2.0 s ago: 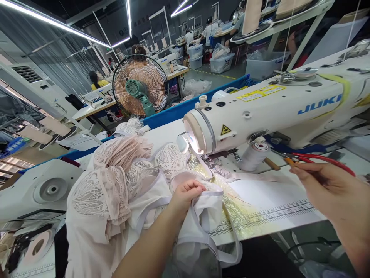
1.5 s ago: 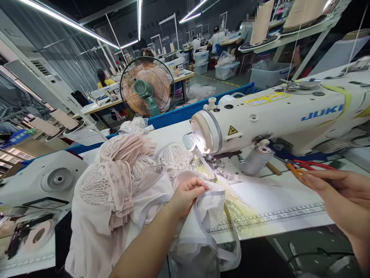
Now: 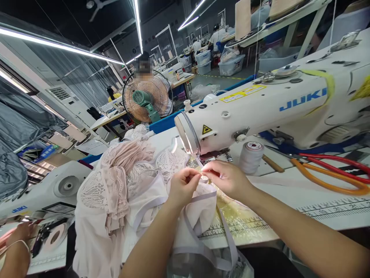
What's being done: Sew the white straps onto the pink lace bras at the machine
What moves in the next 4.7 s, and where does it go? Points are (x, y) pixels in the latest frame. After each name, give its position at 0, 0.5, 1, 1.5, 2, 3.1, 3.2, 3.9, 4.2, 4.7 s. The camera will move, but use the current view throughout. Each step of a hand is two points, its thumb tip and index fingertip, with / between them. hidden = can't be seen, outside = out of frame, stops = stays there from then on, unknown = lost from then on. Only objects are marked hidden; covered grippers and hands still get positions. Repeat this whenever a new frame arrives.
left hand: (202, 175)/(200, 179) (196, 173)/(194, 179) (193, 172)/(192, 176) (193, 173)/(194, 175) (194, 175)/(193, 177) stops
right hand: (205, 172)/(205, 177) (203, 170)/(207, 174) (200, 178)/(202, 184) stops

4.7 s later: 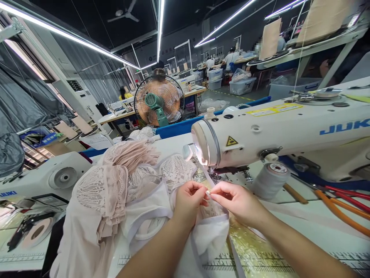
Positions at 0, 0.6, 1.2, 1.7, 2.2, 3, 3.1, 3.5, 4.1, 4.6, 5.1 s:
pale pink lace bra with white-trimmed band: (208, 233) (208, 233) (208, 233) (208, 233) (208, 233) (203, 248) (204, 244) (201, 237) (197, 220) stops
white strap: (211, 185) (212, 184) (212, 185) (215, 189) (217, 192) (218, 196) (218, 195) (214, 194) (218, 188) stops
left hand: (208, 188)/(207, 190) (212, 189)/(210, 189) (206, 184)/(204, 186) (199, 180)/(199, 184) (219, 195)/(212, 200) (214, 235)/(210, 232) (213, 231)/(208, 230) (207, 217)/(203, 220) (207, 196)/(202, 201) (202, 194)/(199, 201) (204, 197)/(199, 203)
right hand: (210, 193)/(210, 200) (214, 193)/(211, 200) (214, 193)/(212, 200) (222, 190)/(222, 198) (246, 188)/(253, 198) (249, 184)/(249, 186) (250, 183)/(250, 185) (245, 181)/(246, 185) (225, 186)/(227, 195) (223, 188)/(226, 197) (225, 186)/(228, 194)

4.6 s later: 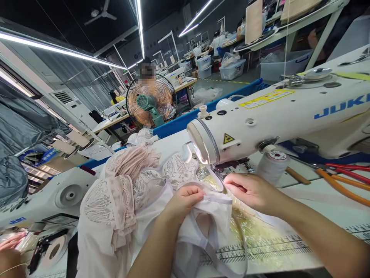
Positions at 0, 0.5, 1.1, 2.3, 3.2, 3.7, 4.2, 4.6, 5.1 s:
left hand: (207, 194)/(205, 200) (209, 196)/(205, 202) (206, 199)/(210, 198) (211, 201)/(213, 206) (206, 201)/(214, 208) (206, 201)/(210, 208) (205, 200)/(205, 199) (204, 199)/(206, 202) (204, 199)/(206, 202)
right hand: (227, 184)/(231, 192) (228, 181)/(232, 189) (220, 197)/(223, 203) (222, 196)/(226, 203) (223, 195)/(228, 203) (222, 193)/(223, 194) (225, 191)/(221, 197) (226, 195)/(222, 202) (226, 195)/(225, 203)

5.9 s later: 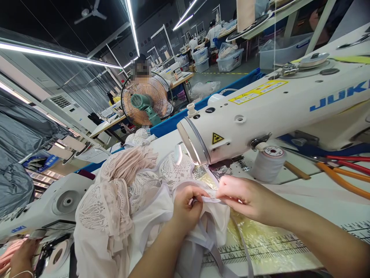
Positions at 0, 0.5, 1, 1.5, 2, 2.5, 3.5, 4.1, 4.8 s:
pale pink lace bra with white-trimmed band: (207, 223) (207, 224) (207, 224) (208, 224) (209, 225) (208, 225) (205, 233) stops
white strap: (214, 181) (215, 181) (214, 181) (215, 181) (215, 181) (214, 182) (209, 186) stops
left hand: (199, 201)/(201, 204) (200, 202)/(201, 205) (200, 203)/(202, 205) (201, 203)/(203, 206) (201, 204)/(203, 206) (206, 202)/(205, 199) (209, 207)/(211, 206) (214, 213)/(211, 208) (213, 210)/(208, 206)
right hand: (221, 196)/(218, 204) (222, 197)/(219, 205) (222, 198)/(220, 205) (224, 198)/(221, 206) (224, 199)/(223, 209) (220, 198)/(218, 207) (218, 201)/(219, 209) stops

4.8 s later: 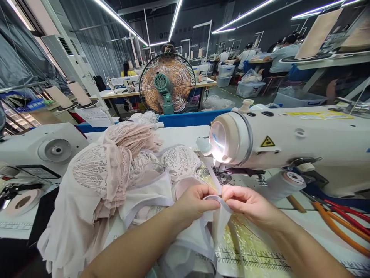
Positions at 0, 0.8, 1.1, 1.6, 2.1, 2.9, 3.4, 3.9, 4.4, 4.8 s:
pale pink lace bra with white-trimmed band: (207, 226) (207, 225) (207, 226) (208, 232) (208, 228) (211, 229) (211, 229) (211, 227) (210, 222) (214, 222)
white strap: (218, 185) (218, 185) (219, 185) (220, 185) (218, 184) (219, 185) (220, 185) (223, 185) (230, 183) (232, 182)
left hand: (225, 207)/(218, 202) (224, 202)/(219, 208) (225, 202)/(218, 208) (231, 218)/(222, 212) (226, 212)/(218, 206) (225, 212)/(218, 207) (225, 213)/(218, 207) (228, 212)/(218, 207) (216, 197)/(213, 200) (219, 197)/(212, 201)
right hand: (225, 200)/(225, 207) (226, 204)/(227, 211) (227, 206)/(229, 214) (231, 207)/(228, 214) (225, 205)/(224, 210) (227, 209)/(224, 214) (228, 209)/(223, 215) (230, 207)/(226, 212) (230, 210)/(226, 218) (232, 205)/(227, 211)

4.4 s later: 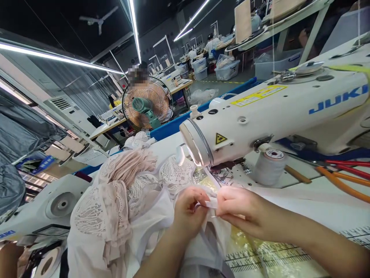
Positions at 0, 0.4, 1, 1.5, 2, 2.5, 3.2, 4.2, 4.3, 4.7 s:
pale pink lace bra with white-trimmed band: (207, 234) (211, 233) (212, 234) (212, 234) (212, 234) (214, 235) (213, 238) (210, 247) stops
white strap: (217, 185) (218, 184) (218, 184) (218, 185) (219, 184) (218, 184) (213, 188) (210, 192) (209, 192) (207, 194)
left hand: (208, 204)/(205, 209) (211, 203)/(205, 209) (211, 205)/(207, 211) (211, 205)/(208, 212) (211, 207)/(209, 213) (209, 207)/(211, 214) (205, 212)/(208, 212) (214, 216)/(216, 223) (214, 217)/(215, 224) (215, 217)/(215, 218)
right hand: (222, 214)/(223, 224) (223, 208)/(222, 216) (225, 206)/(227, 215) (227, 205)/(230, 215) (229, 208)/(231, 217) (226, 207)/(229, 217) (223, 208)/(224, 219) (221, 213)/(227, 224) (220, 213)/(227, 224) (219, 216)/(227, 224)

